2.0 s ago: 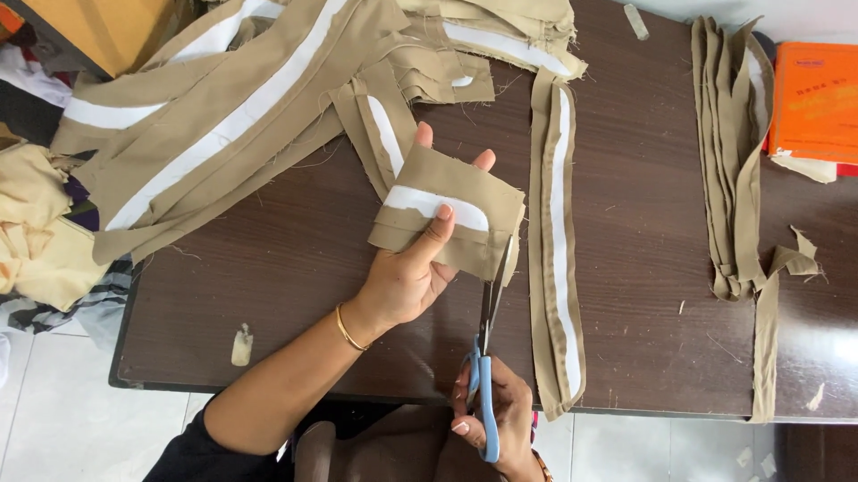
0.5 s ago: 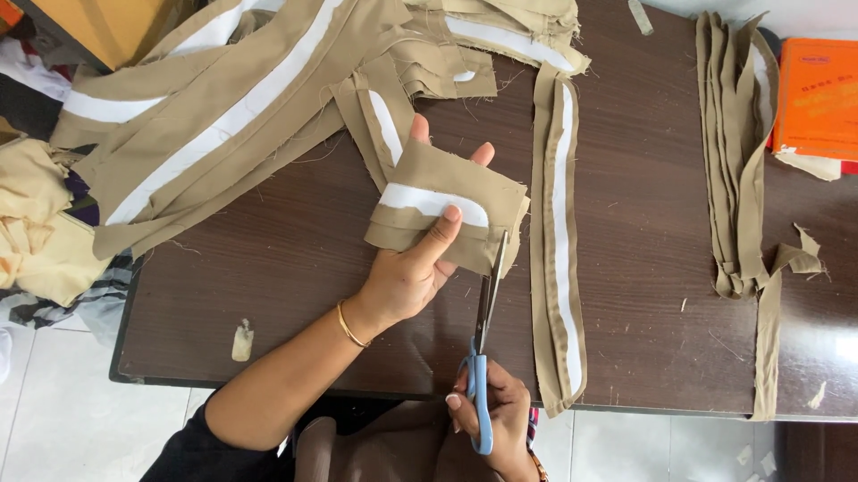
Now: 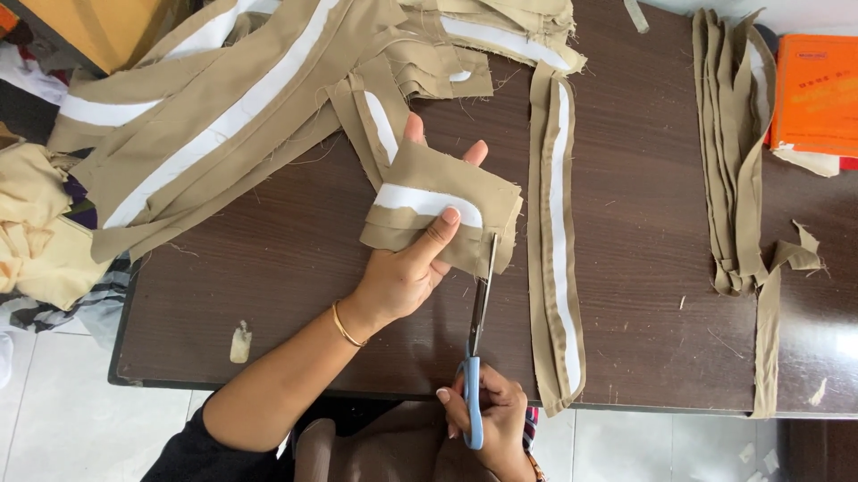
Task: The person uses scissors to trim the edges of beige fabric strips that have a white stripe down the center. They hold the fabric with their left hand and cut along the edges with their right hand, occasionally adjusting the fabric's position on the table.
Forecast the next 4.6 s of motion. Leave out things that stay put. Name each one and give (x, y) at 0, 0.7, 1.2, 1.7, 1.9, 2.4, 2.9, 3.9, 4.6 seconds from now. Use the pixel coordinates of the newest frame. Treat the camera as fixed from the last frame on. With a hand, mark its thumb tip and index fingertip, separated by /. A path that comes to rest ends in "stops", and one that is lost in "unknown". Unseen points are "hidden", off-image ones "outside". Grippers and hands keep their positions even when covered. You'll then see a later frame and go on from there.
blue-handled scissors: (473, 343) (485, 350) (484, 351) (481, 350) (478, 347) (477, 345) (491, 347) (496, 347) (503, 346)
beige fabric strip with white stripe: (412, 198) (420, 208) (416, 209) (412, 206) (410, 206) (411, 205) (426, 215) (434, 219) (441, 228)
left hand: (455, 209)/(409, 124) (468, 222)/(418, 139) (464, 218)/(411, 136) (459, 214)/(406, 133) (458, 212)/(405, 133) (458, 212)/(406, 132) (477, 230)/(435, 145) (486, 240)/(461, 155) (497, 253)/(477, 169)
right hand: (438, 390)/(459, 406) (463, 424)/(462, 398) (460, 423)/(462, 399) (461, 424)/(459, 399) (451, 409)/(459, 398) (441, 393)/(460, 407) (464, 413)/(470, 395) (463, 392)/(477, 404) (474, 402)/(481, 396)

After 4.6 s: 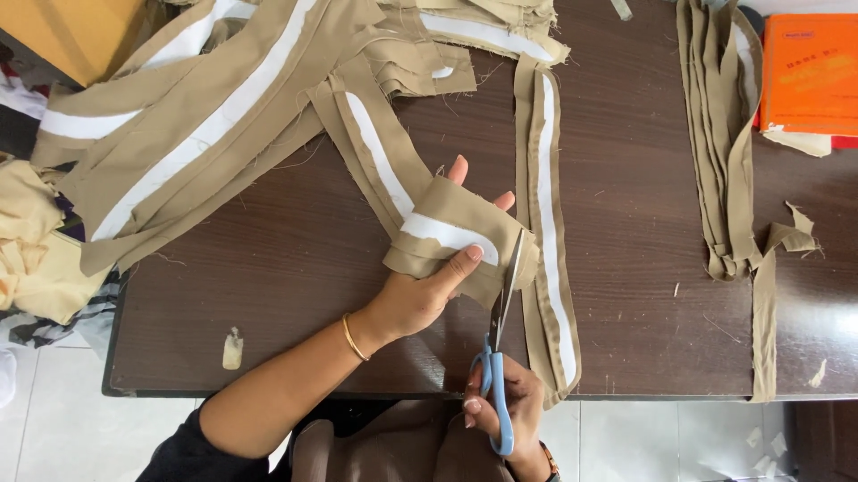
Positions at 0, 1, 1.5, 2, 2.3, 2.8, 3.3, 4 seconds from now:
blue-handled scissors: (493, 340) (492, 345) (498, 346) (500, 352) (501, 355) (504, 360) (509, 365) (522, 384)
beige fabric strip with white stripe: (422, 225) (425, 225) (430, 228) (434, 227) (438, 228) (441, 229) (443, 228) (452, 238)
left hand: (478, 247)/(457, 164) (480, 251)/(464, 169) (485, 257)/(475, 177) (490, 259)/(487, 178) (491, 261)/(492, 184) (494, 268)/(500, 190) (491, 271)/(508, 199) (497, 306)/(533, 247)
right hand: (466, 398)/(473, 392) (460, 394)/(469, 404) (465, 392)/(478, 407) (470, 397)/(484, 414) (472, 399)/(488, 417) (477, 405)/(494, 420) (483, 411)/(500, 427) (505, 445)/(521, 442)

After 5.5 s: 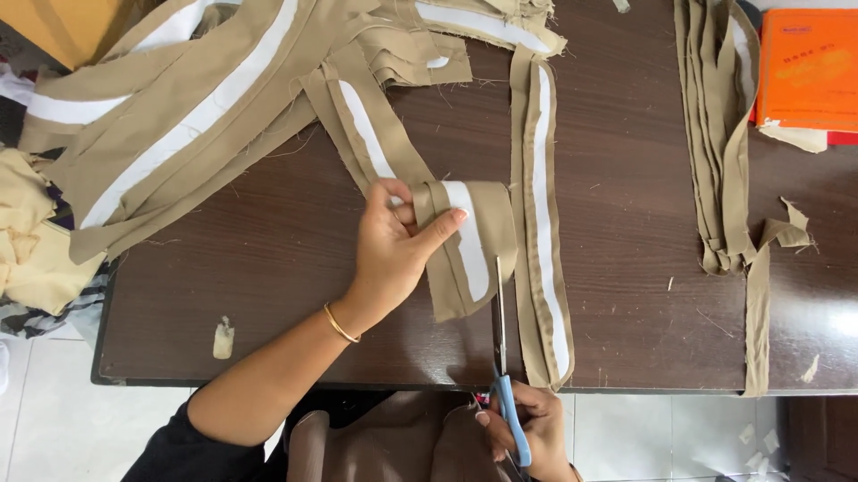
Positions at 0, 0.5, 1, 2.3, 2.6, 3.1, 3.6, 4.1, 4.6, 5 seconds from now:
blue-handled scissors: (503, 361) (500, 350) (513, 357) (498, 354) (499, 356) (504, 354) (501, 355) (505, 356) (508, 345) (504, 344)
beige fabric strip with white stripe: (440, 194) (435, 194) (457, 208) (448, 204) (453, 188) (463, 200) (464, 201) (473, 201) (478, 208) (481, 209)
left hand: (456, 218)/(420, 197) (477, 250)/(490, 200) (489, 288)/(512, 219) (477, 247)/(488, 189) (474, 258)/(487, 186) (481, 283)/(498, 201) (480, 283)/(498, 203) (490, 294)/(503, 196) (491, 301)/(508, 206) (494, 303)/(512, 209)
right hand: (474, 413)/(498, 425) (470, 407)/(491, 419) (488, 421)/(493, 412) (467, 401)/(489, 414) (467, 407)/(489, 417) (477, 412)/(490, 405) stops

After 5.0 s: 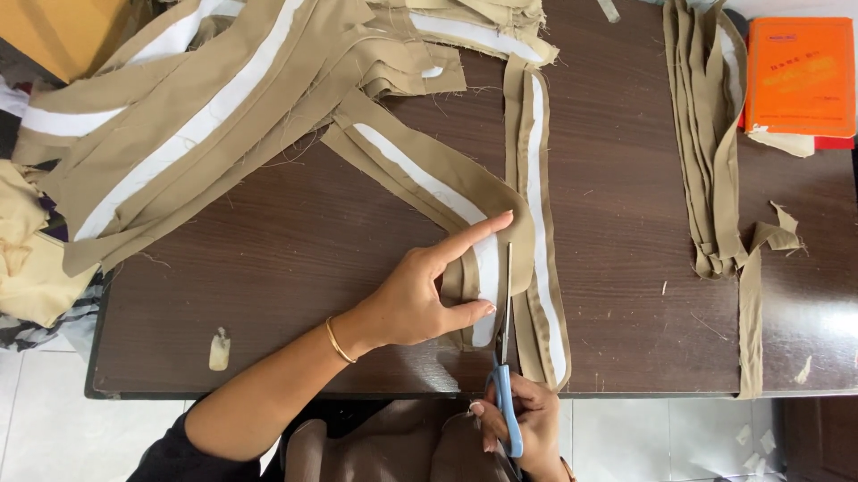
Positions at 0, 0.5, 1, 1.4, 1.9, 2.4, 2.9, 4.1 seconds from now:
blue-handled scissors: (501, 351) (488, 362) (493, 359) (491, 356) (515, 385) (503, 397) (478, 345) (480, 340)
beige fabric strip with white stripe: (477, 218) (453, 189) (462, 196) (462, 196) (445, 223) (426, 215) (428, 193) (443, 200)
left hand: (491, 311)/(507, 217) (468, 251)/(469, 185) (479, 275)/(481, 198) (478, 274)/(481, 198) (448, 228)/(447, 191) (427, 234)/(455, 172) (431, 202)/(420, 200) (453, 256)/(407, 271)
right hand: (469, 404)/(490, 415) (458, 414)/(480, 424) (465, 414)/(484, 417) (461, 403)/(482, 417) (525, 456)/(534, 459) (515, 468)/(530, 463) (467, 401)/(489, 414) (451, 399)/(467, 398)

